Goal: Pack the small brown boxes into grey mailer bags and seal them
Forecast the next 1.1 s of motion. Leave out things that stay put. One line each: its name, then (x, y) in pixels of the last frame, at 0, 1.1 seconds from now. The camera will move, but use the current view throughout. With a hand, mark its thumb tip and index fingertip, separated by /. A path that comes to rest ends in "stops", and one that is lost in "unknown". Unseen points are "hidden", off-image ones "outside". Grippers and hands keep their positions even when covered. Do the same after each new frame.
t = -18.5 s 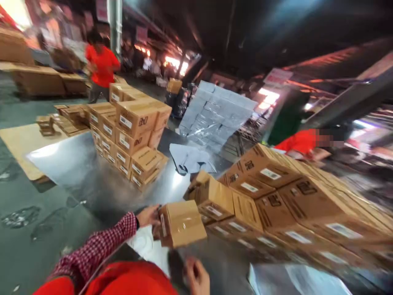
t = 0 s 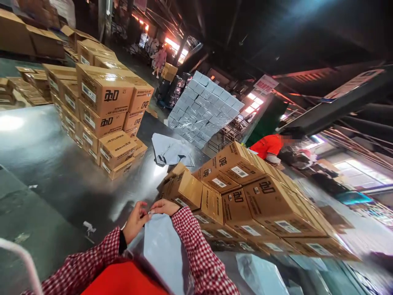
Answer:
grey mailer bag: (161, 250) (176, 253)
left hand: (153, 214)/(148, 206) (167, 255)/(178, 238)
right hand: (150, 212)/(152, 212) outside

